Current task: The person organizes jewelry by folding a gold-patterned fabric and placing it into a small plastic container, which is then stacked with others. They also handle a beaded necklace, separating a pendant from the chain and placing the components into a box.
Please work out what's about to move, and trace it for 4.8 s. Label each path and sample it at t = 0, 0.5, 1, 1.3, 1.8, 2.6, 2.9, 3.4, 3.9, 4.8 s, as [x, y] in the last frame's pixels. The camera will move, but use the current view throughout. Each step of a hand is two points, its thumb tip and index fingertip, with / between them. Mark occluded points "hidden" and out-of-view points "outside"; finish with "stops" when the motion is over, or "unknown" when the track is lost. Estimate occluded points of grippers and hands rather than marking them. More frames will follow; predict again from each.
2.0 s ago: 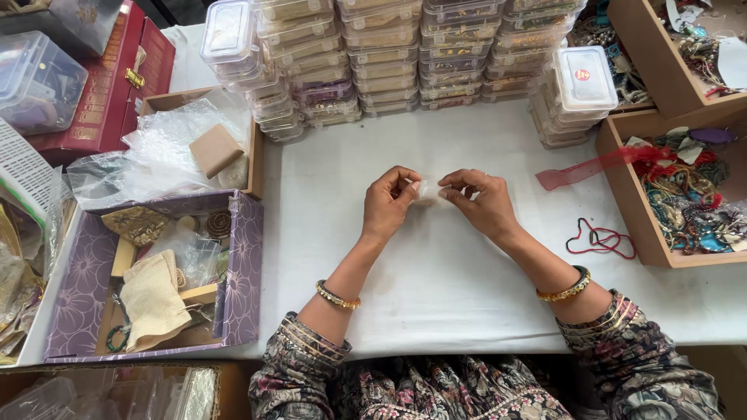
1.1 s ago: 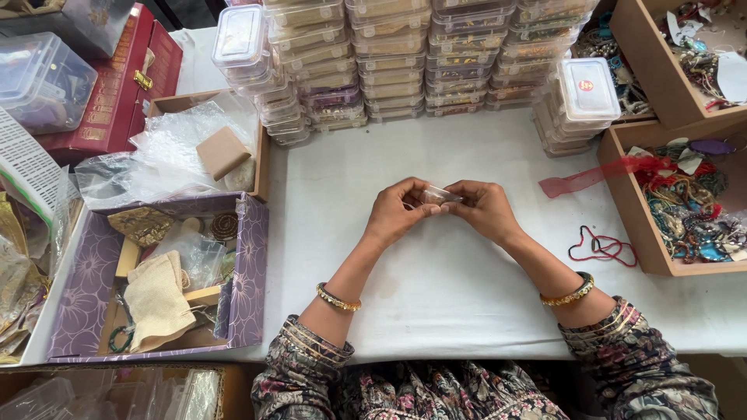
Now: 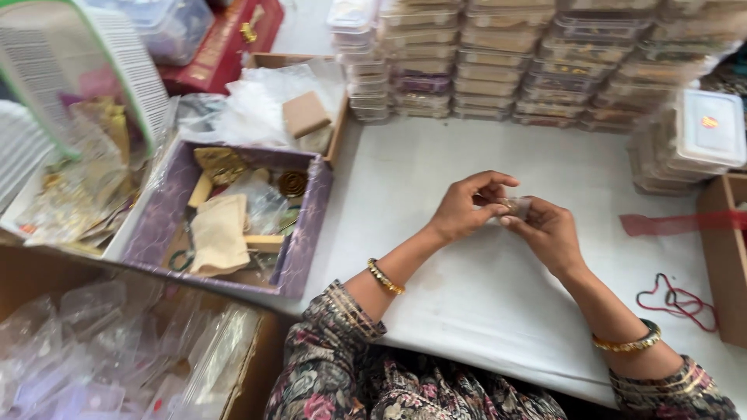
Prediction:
gold-patterned fabric pouch: [70, 204] [70, 204] [70, 204] [70, 204] [70, 204] [70, 204] [70, 204] [86, 204] [85, 209] [264, 95]
left hand: [505, 209]/[516, 186] [400, 31]/[408, 23] [255, 110]/[235, 110] [251, 102]/[233, 106] [51, 135]/[49, 131] [70, 207]/[78, 233] [80, 211]/[76, 221] [32, 187]/[31, 194] [50, 167]/[16, 188] [350, 88]/[375, 70]
right hand: [505, 218]/[505, 209] [515, 213]/[512, 204] [509, 215]/[503, 205] [511, 218]/[503, 207] [513, 220]/[508, 210] [518, 211]/[520, 204] [517, 212]/[519, 204] [513, 218]/[512, 208] [509, 221]/[509, 211] [513, 212]/[510, 198]

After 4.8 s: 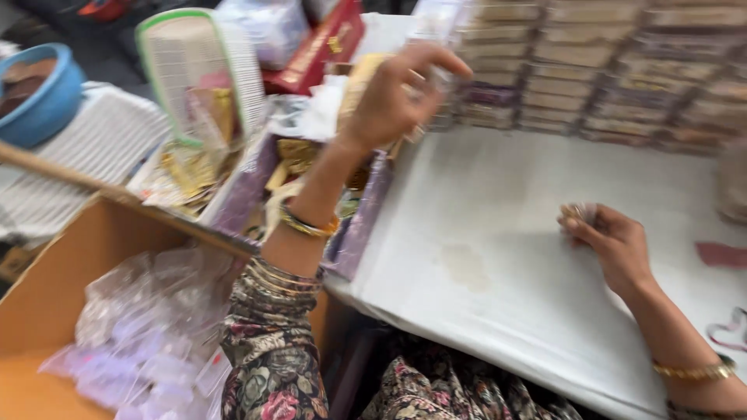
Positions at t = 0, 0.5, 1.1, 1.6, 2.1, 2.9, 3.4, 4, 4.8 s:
small clear plastic bag with jewelry: [577, 215] [688, 198] [639, 205] [615, 209] [599, 221] hidden hidden hidden hidden
gold-patterned fabric pouch: [364, 87] [578, 202] [554, 187] [551, 181] [558, 183] [550, 186] [550, 195] [574, 186] [612, 151]
left hand: [434, 87]/[460, 72] [534, 167]/[563, 160] [570, 249]/[589, 229] [573, 218]/[581, 203] [590, 216]/[606, 204] [603, 227]/[610, 219] [575, 211]/[587, 204] [526, 192]/[534, 140] [553, 164]/[567, 160]
right hand: [573, 223]/[570, 210] [676, 200]/[677, 196] [626, 211]/[637, 196] [610, 217]/[619, 202] [597, 227]/[607, 216] [584, 244]/[581, 229] [600, 223]/[640, 200] [627, 208]/[642, 193] [675, 117]/[701, 67]

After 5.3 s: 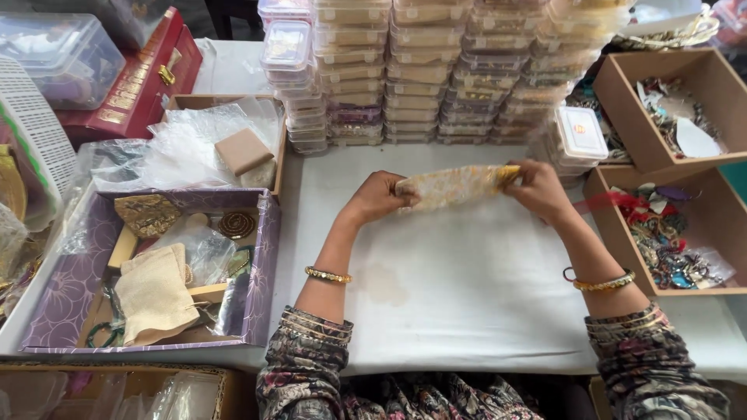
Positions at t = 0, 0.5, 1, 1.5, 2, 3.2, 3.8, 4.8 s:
gold-patterned fabric pouch: [458, 187] [449, 208] [445, 223] [451, 221] [468, 230] [477, 223] [468, 214] [474, 215]
left hand: [416, 196]/[415, 193] [413, 202]/[404, 192] [411, 224]/[431, 183] [416, 234]/[447, 195] [448, 258]/[480, 217] [461, 243]/[482, 195] [465, 228]/[468, 200] [466, 221]/[472, 203]
right hand: [500, 183]/[500, 174] [486, 206]/[497, 197] [486, 219]/[489, 205] [481, 214]/[483, 191] [492, 199]/[495, 193] [491, 207]/[488, 186] [493, 210]/[486, 198] [483, 210]/[484, 202]

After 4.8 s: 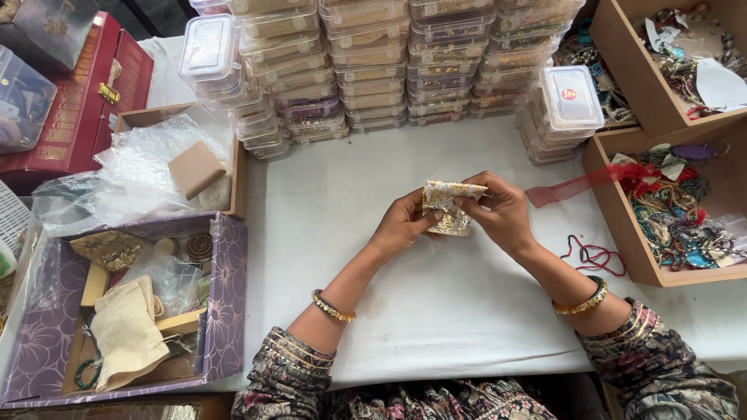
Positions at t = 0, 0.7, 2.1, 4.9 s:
gold-patterned fabric pouch: [449, 207] [436, 200] [433, 203] hidden
left hand: [442, 214]/[447, 192] [427, 202]/[428, 174] [422, 201]/[424, 196] outside
right hand: [458, 201]/[459, 192] [452, 224]/[440, 190] [478, 181]/[440, 185] unknown

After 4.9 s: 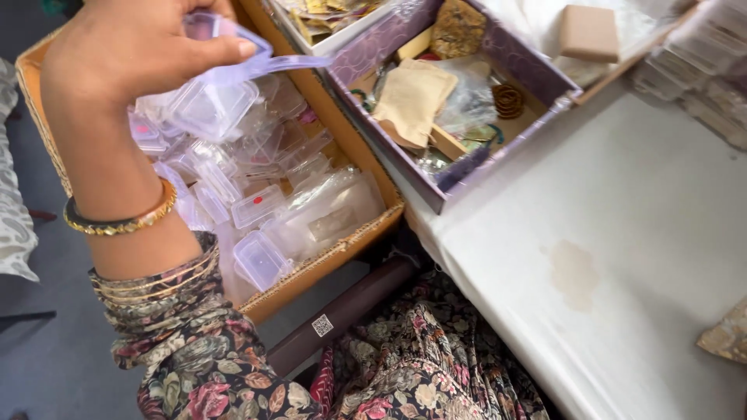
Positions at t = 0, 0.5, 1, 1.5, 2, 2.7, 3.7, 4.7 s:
small clear hinged plastic container: [218, 91] [183, 1] outside outside [696, 334] [725, 336] [691, 351] [677, 370]
left hand: [248, 48]/[216, 31] outside [648, 206]/[678, 207] [670, 276]/[701, 310] [725, 308]/[740, 326] [682, 324]/[708, 291] [716, 292]/[737, 272] [632, 351]/[664, 340]

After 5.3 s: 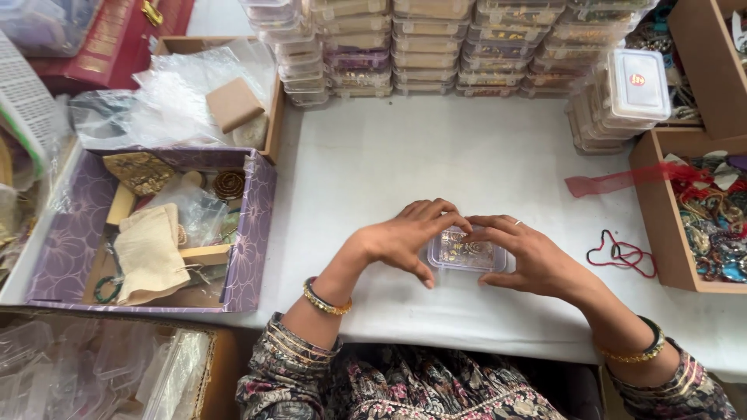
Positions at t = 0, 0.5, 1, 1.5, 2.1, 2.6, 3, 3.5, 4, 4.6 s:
small clear hinged plastic container: [466, 250] outside outside outside stops
cream beaded necklace: hidden hidden hidden hidden hidden [734, 223] outside [500, 181] [484, 196] [472, 199]
left hand: [433, 283]/[464, 232] [266, 11]/outside outside [254, 18]/outside [465, 258]/[497, 210] [463, 255]/[488, 211] [468, 242]/[486, 209] [463, 197]/[478, 191] [455, 202]/[458, 196] [469, 208]/[468, 205]
right hand: [484, 287]/[467, 240] [498, 255]/[498, 226] [482, 258]/[476, 244] [488, 253]/[483, 242] outside outside outside [528, 150]/[526, 144] [502, 182]/[499, 166] [478, 193]/[482, 190]

